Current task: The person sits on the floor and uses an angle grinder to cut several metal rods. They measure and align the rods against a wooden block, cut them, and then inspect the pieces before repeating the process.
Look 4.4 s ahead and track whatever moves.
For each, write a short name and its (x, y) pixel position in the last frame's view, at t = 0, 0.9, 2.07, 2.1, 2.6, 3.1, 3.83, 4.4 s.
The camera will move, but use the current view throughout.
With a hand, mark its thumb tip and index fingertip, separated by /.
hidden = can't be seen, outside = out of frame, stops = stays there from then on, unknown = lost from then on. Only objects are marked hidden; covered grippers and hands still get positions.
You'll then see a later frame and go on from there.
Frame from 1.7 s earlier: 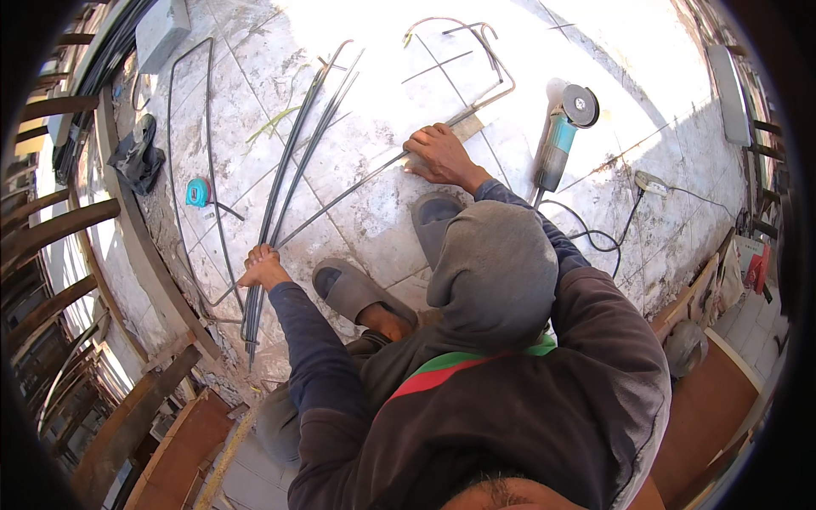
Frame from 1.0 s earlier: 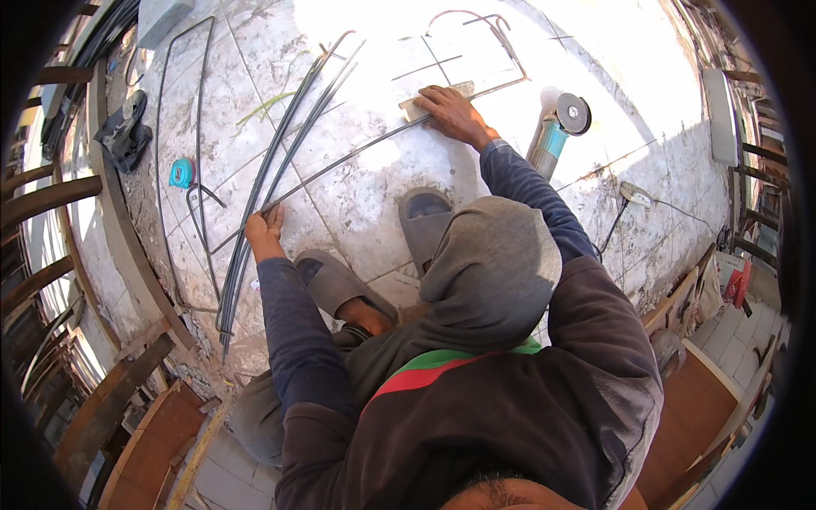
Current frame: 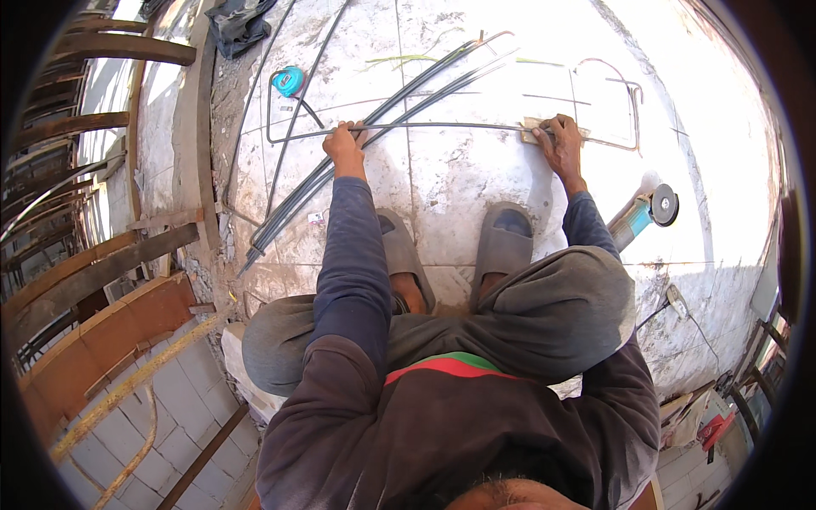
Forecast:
long metal rod with bent end: (446, 125) (467, 125) (449, 125) (449, 125) (449, 125) (449, 125) (449, 125) (457, 122)
wooden block: (555, 131) (551, 135) (576, 141) (576, 141) (576, 141) (576, 141) (576, 141) (570, 136)
teal angle grinder: (637, 219) (637, 219) (638, 217) (638, 217) (645, 209) (647, 226) (634, 227) (651, 207)
left hand: (337, 125)/(342, 124) (353, 127)/(334, 122) (591, 197)/(590, 183) (599, 206)/(595, 190) (608, 262)/(606, 219) (608, 277)/(599, 233) (603, 281)/(593, 241) (549, 147)/(538, 133)
right hand: (538, 130)/(546, 127) (546, 140)/(541, 131) (640, 225)/(637, 237) (640, 226)/(636, 237) (661, 220)/(638, 200) (669, 242)/(649, 210) (656, 224)/(632, 215) (640, 207)/(644, 204)

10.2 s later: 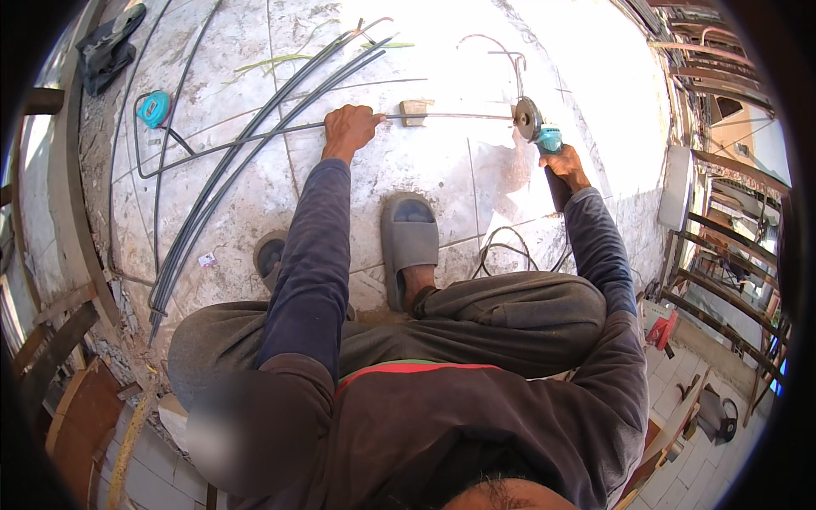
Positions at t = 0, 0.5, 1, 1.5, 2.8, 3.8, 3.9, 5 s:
teal angle grinder: (548, 145) (548, 146) (548, 147) (549, 147) (549, 148) (562, 152) (559, 152) (561, 163)
right hand: (543, 163)/(550, 156) (544, 162)/(551, 157) (544, 163)/(551, 158) (545, 164)/(552, 157) (545, 166)/(554, 158) (554, 158)/(573, 150) (556, 160)/(573, 155) (556, 160)/(553, 169)

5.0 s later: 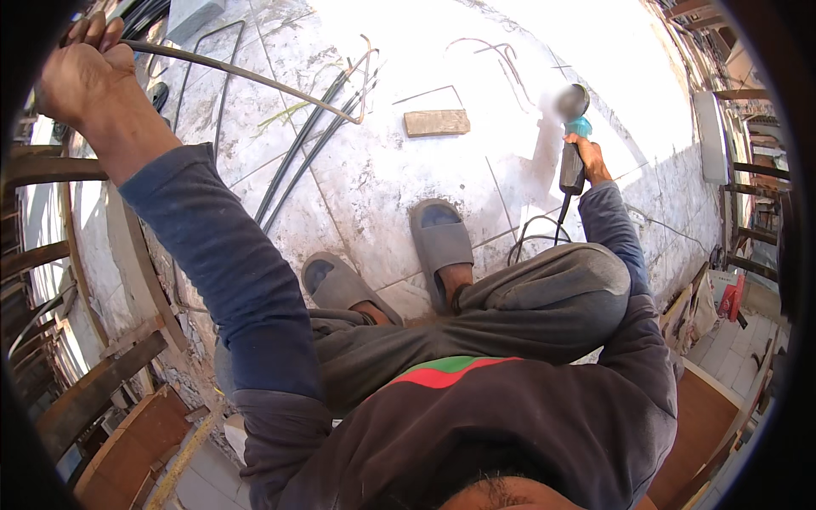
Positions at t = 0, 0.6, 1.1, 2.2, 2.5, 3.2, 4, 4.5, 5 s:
long metal rod with bent end: (159, 51) (348, 122) (348, 115) (314, 64) (304, 26) (354, 105) (344, 97) (368, 105) (368, 105)
wooden block: (462, 122) (462, 122) (462, 122) (462, 122) (462, 122) (462, 122) (462, 122) (469, 120) (466, 149)
teal angle grinder: (575, 138) (577, 144) (573, 147) (569, 146) (574, 149) (580, 155) (577, 155) (575, 152) (575, 158)
right hand: (568, 135)/(571, 146) (570, 147)/(574, 155) (567, 151)/(571, 158) (563, 151)/(568, 158) (568, 152)/(574, 158) (574, 155)/(579, 163) (573, 158)/(575, 164) (569, 156)/(574, 164) (571, 163)/(574, 171)

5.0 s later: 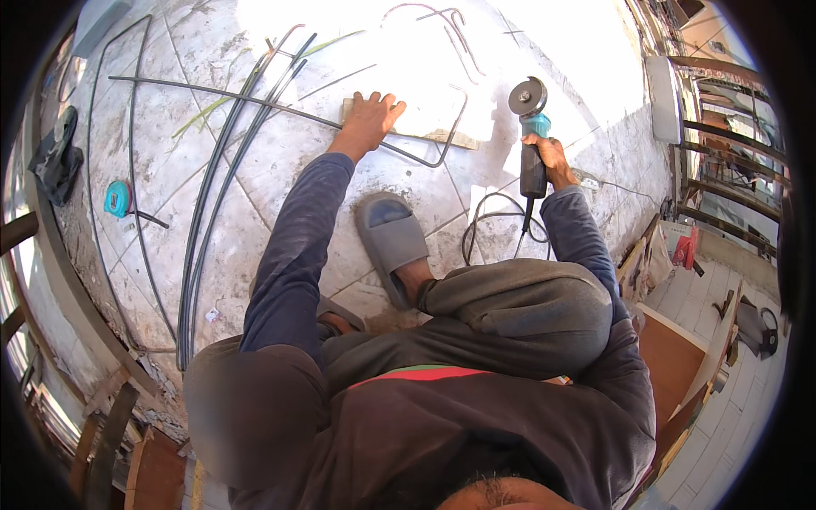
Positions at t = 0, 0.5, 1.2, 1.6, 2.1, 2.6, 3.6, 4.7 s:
long metal rod with bent end: (300, 113) (300, 113) (300, 113) (278, 125) (298, 127) (290, 55) (376, 81) (414, 75)
wooden block: (411, 126) (405, 133) (406, 134) (406, 134) (404, 131) (431, 150) (416, 140) (418, 133)
teal angle grinder: (534, 135) (517, 150) (516, 163) stops
left hand: (373, 121)/(399, 103) (355, 145)/(382, 114) (296, 124)/(276, 125) (309, 115)/(308, 112) (289, 111)/(288, 109) (275, 50)/(303, 55) (353, 60)/(336, 67) (355, 70)/(357, 59)
right hand: (528, 137)/(530, 144) (513, 143)/(504, 144) (507, 163)/(517, 171) (520, 168)/(519, 156) (455, 165)/(467, 133) (448, 207)/(466, 188) (442, 201)/(458, 177) (439, 185)/(458, 174)

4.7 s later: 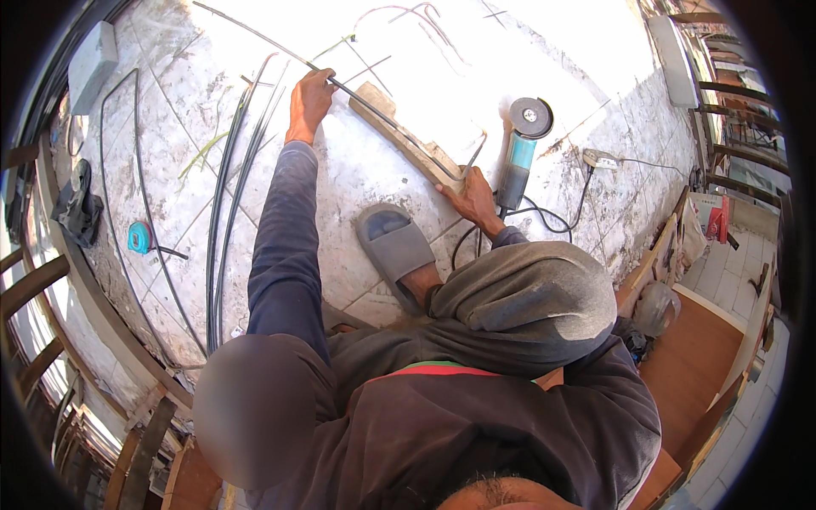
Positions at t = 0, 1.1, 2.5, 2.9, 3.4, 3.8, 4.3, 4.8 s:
long metal rod with bent end: (353, 94) (233, 80) (331, 164) (331, 163) (321, 175) (310, 195) (327, 183) (336, 176)
wooden block: (408, 138) (416, 124) (385, 120) (385, 121) (387, 118) (387, 107) (388, 78) (388, 77)
left hand: (334, 86)/(335, 75) (233, 84)/(216, 94) (326, 177)/(319, 178) (325, 176)/(320, 175) (312, 199)/(306, 188) (286, 234)/(292, 211) (313, 214)/(315, 205) (323, 216)/(321, 215)
right hand: (440, 187)/(460, 172) (439, 177)/(462, 164) (367, 162)/(391, 163) (480, 160)/(488, 168) (362, 145)/(407, 128) (357, 114)/(410, 112) (362, 93)/(405, 83) (361, 97)/(406, 81)

